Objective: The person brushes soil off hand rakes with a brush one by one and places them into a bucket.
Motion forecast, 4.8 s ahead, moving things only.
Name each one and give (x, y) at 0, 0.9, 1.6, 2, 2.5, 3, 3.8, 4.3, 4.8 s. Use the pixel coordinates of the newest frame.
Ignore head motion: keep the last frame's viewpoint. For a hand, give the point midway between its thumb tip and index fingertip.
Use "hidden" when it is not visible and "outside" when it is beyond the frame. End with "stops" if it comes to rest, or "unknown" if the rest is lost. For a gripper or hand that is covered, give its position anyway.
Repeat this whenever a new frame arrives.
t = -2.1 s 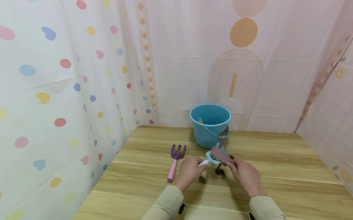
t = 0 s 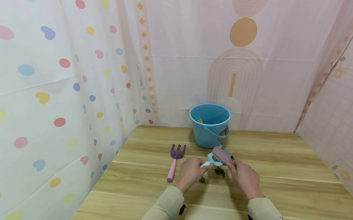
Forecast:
pink brush: (226, 158) (228, 155) (228, 157) (230, 154) (223, 159) (228, 158) (223, 160) (228, 158) (234, 153)
right hand: (221, 165) (224, 163) (225, 165) (227, 161) (219, 166) (224, 165) (219, 167) (224, 165) (230, 159)

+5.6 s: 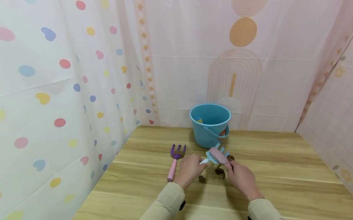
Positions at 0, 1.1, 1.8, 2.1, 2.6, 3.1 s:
light blue hand rake: (209, 158) (205, 142) (199, 112) (198, 108) (199, 107) (203, 113)
pink brush: (223, 159) (247, 152) stops
left hand: (196, 166) (189, 150) (183, 116) (184, 110) (186, 105) (190, 106)
right hand: (218, 167) (241, 159) (242, 159) (241, 161) stops

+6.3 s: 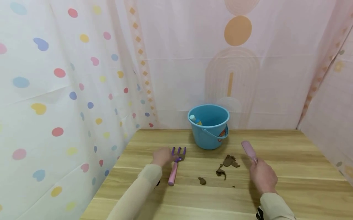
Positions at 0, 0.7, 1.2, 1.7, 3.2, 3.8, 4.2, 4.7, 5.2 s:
purple hand rake with pink handle: (176, 164) (175, 162) (174, 159) (186, 160) (210, 168) stops
pink brush: hidden (252, 155) (251, 153) (242, 151) (224, 160) (220, 161) (223, 158) (225, 157) (223, 155)

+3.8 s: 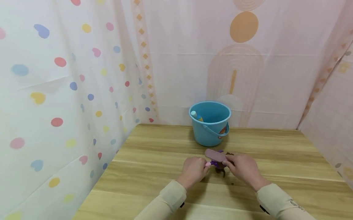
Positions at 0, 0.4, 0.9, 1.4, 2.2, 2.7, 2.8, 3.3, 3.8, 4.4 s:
pink brush: (221, 158) (223, 155) (225, 155) (223, 153) (235, 153) (236, 153) (235, 152) (224, 154) (226, 154) (234, 152)
right hand: (217, 158) (219, 158) (221, 159) (219, 156) (227, 157) (229, 156) (228, 156) (219, 156) (221, 158) (227, 158)

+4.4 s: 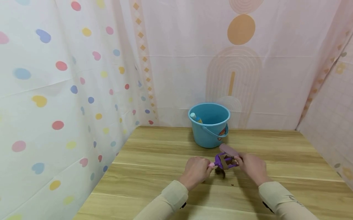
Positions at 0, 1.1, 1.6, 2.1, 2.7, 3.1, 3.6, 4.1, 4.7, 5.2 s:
pink brush: (233, 153) (225, 153) (232, 152) (225, 153) (233, 150) (226, 152) (226, 153) (232, 151) (225, 153) (227, 152)

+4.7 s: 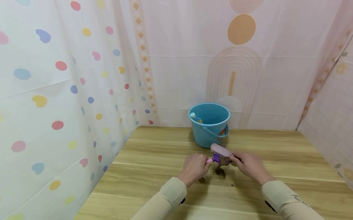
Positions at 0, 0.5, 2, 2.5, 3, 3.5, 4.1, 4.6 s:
pink brush: (226, 153) (227, 152) (229, 151) (233, 148) (231, 152) (239, 153) (230, 151) (230, 151)
right hand: (222, 154) (223, 155) (225, 154) (228, 151) (226, 154) (234, 156) (225, 154) (227, 154)

